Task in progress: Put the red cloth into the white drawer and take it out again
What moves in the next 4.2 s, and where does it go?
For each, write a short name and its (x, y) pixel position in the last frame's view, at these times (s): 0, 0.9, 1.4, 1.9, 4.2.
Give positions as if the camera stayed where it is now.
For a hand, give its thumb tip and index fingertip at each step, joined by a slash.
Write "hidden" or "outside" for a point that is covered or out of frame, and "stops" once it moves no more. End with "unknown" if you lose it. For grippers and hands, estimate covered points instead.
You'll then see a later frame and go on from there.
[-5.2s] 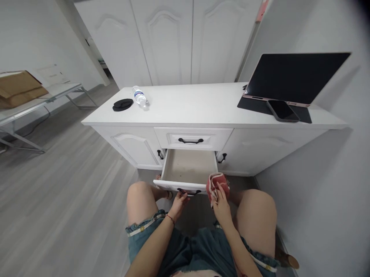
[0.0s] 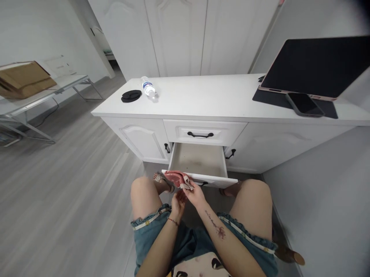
red cloth with white pattern: (177, 179) (211, 184) (229, 185) hidden (195, 184)
white drawer with black handle: (198, 181) (197, 179) (197, 176) (197, 165) (198, 150)
left hand: (180, 191)/(182, 190) (192, 181)/(190, 181) (191, 179)/(190, 179) (194, 167)/(191, 167) (190, 175)/(187, 170)
right hand: (188, 180)/(188, 177) (221, 188)/(222, 184) (239, 193)/(241, 188) unknown

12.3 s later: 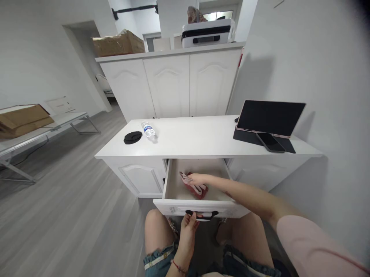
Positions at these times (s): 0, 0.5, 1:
red cloth with white pattern: (195, 187) (228, 175) (237, 193)
white drawer with black handle: (201, 209) (201, 205) (200, 200)
left hand: (195, 212)/(196, 216) (195, 208)/(196, 211) (195, 203)/(194, 207)
right hand: (189, 181)/(189, 185) (232, 169)/(225, 159) (233, 193)/(228, 188)

